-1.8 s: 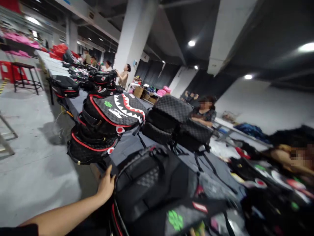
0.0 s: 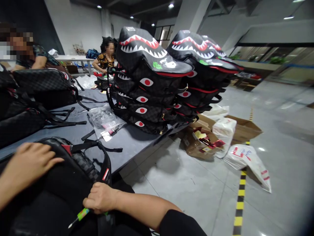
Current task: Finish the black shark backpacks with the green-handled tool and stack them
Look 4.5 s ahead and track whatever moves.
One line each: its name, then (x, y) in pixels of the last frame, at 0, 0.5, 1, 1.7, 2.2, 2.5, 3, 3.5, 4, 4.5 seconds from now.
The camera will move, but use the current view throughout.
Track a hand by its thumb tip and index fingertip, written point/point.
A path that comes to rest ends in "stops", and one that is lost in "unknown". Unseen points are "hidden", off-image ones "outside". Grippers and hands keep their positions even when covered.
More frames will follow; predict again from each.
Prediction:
green marker-like tool: (81, 214) (82, 170) (85, 157) (77, 167) (86, 173) (108, 173) (95, 168) (95, 165) (93, 164) (96, 163)
black shark backpack: (54, 187) (32, 213) (26, 210) (31, 201) (27, 194) (50, 206) (50, 201) (51, 198) (49, 198) (46, 197)
right hand: (83, 211)/(85, 208) (84, 175)/(84, 160) (77, 163)/(83, 161) (73, 172)/(68, 165) (77, 173)/(78, 165) (93, 172)/(96, 170) (83, 169)/(87, 170) (82, 168)/(87, 168) (82, 167)/(87, 168) (84, 165)/(88, 167)

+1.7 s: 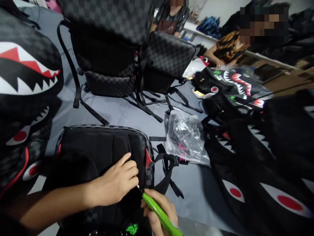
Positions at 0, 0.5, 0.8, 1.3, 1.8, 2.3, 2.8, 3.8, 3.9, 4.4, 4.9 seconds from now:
green marker-like tool: (160, 213) (157, 217) outside (168, 222) (168, 214) (167, 210) (171, 215) (171, 211) (168, 210) (164, 210) hidden
black shark backpack: (103, 177) (104, 169) (110, 195) (111, 188) (110, 180) (110, 179) (110, 181) (112, 180) (111, 182) (109, 202) outside
left hand: (134, 178)/(134, 180) (144, 175)/(143, 175) (142, 194)/(141, 188) (143, 193)/(142, 190) (142, 188)/(141, 187) (143, 188)/(141, 187) (145, 193)/(141, 188) (146, 191)/(142, 187) (145, 191)/(142, 187) (143, 191)/(141, 186) outside
right hand: (149, 208)/(147, 188) (147, 202)/(148, 185) (162, 220)/(159, 208) (156, 209)/(154, 203) (154, 200)/(152, 196) (153, 199)/(152, 196) (157, 200)/(155, 197) (157, 197)/(154, 194) (156, 197)/(154, 194) (153, 204)/(150, 192) unknown

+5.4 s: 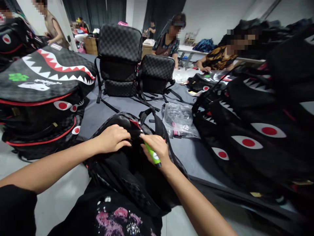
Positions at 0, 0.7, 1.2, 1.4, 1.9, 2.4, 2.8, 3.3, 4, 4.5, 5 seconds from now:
green marker-like tool: (153, 153) (150, 148) (149, 144) (147, 138) (147, 139) (142, 138) (143, 139) (141, 139) (136, 139) (133, 138) (129, 134)
black shark backpack: (135, 161) (132, 156) (131, 156) (131, 154) (133, 154) (131, 153) (131, 154) (129, 153) (132, 156) (136, 158) (135, 156)
left hand: (129, 141)/(126, 139) (134, 139)/(148, 113) (136, 133)/(147, 114) (136, 133)/(147, 113) (136, 132)/(144, 113) (136, 128)/(144, 114) (136, 128)/(143, 114) (136, 127)/(142, 114) (123, 133)/(134, 108) (121, 127)/(135, 112) (120, 125)/(136, 112)
right hand: (142, 144)/(138, 136) (144, 144)/(147, 136) (142, 143)/(140, 139) (141, 139)/(138, 137) (141, 139)/(138, 136) (138, 139)/(133, 136) (138, 140)/(136, 137) (135, 138)/(135, 136) (130, 138)/(129, 134) (129, 138)/(127, 134) (125, 134)/(123, 130)

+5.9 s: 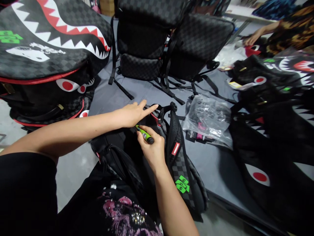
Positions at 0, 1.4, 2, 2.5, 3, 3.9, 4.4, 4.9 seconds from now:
green marker-like tool: (145, 134) (145, 136) (145, 135) (145, 136) (229, 149) (233, 151) (152, 135) (141, 134)
black shark backpack: (146, 161) (144, 157) (144, 159) (142, 159) (140, 152) (145, 163) (140, 171) (140, 171)
black and pink tag card: hidden hidden hidden hidden (209, 136) (205, 135) (142, 129) hidden
left hand: (135, 118)/(157, 106) (134, 117)/(156, 106) (135, 117)/(156, 106) (134, 117)/(156, 106) (134, 117)/(154, 105) (142, 121)/(145, 101) (127, 131)/(127, 111) (126, 131)/(125, 110)
right hand: (139, 132)/(137, 127) (140, 134)/(139, 129) (140, 134)/(138, 128) (139, 133)/(137, 127) (221, 146)/(213, 138) (217, 142)/(209, 142) (150, 136)/(145, 133) (146, 136)/(140, 135)

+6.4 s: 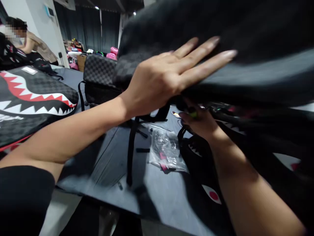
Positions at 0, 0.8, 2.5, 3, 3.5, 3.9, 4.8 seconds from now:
green marker-like tool: (192, 112) hidden hidden hidden (137, 187) (143, 204) (142, 205)
black shark backpack: (211, 52) (143, 99) stops
black shark backpack: (32, 105) (32, 105) (32, 105) (100, 181) (102, 190) (93, 184) (95, 173)
left hand: (191, 71)/(213, 57) (114, 121)/(116, 106) outside/(107, 224) (132, 192)/(132, 184) (123, 155)/(120, 148) (125, 171)/(122, 166) (122, 189)/(119, 182)

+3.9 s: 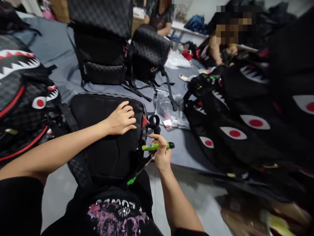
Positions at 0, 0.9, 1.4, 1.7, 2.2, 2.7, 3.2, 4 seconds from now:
black shark backpack: (108, 138) (108, 129) (109, 129) (108, 128) (108, 128) (108, 127) (108, 127) (111, 132)
left hand: (136, 126)/(133, 123) (137, 138)/(131, 136) (136, 138)/(130, 136) (136, 137)/(131, 135) (136, 137)/(131, 135) stops
right hand: (163, 142)/(150, 135) (141, 141)/(141, 143) (141, 139)/(141, 142) (140, 138)/(141, 141) stops

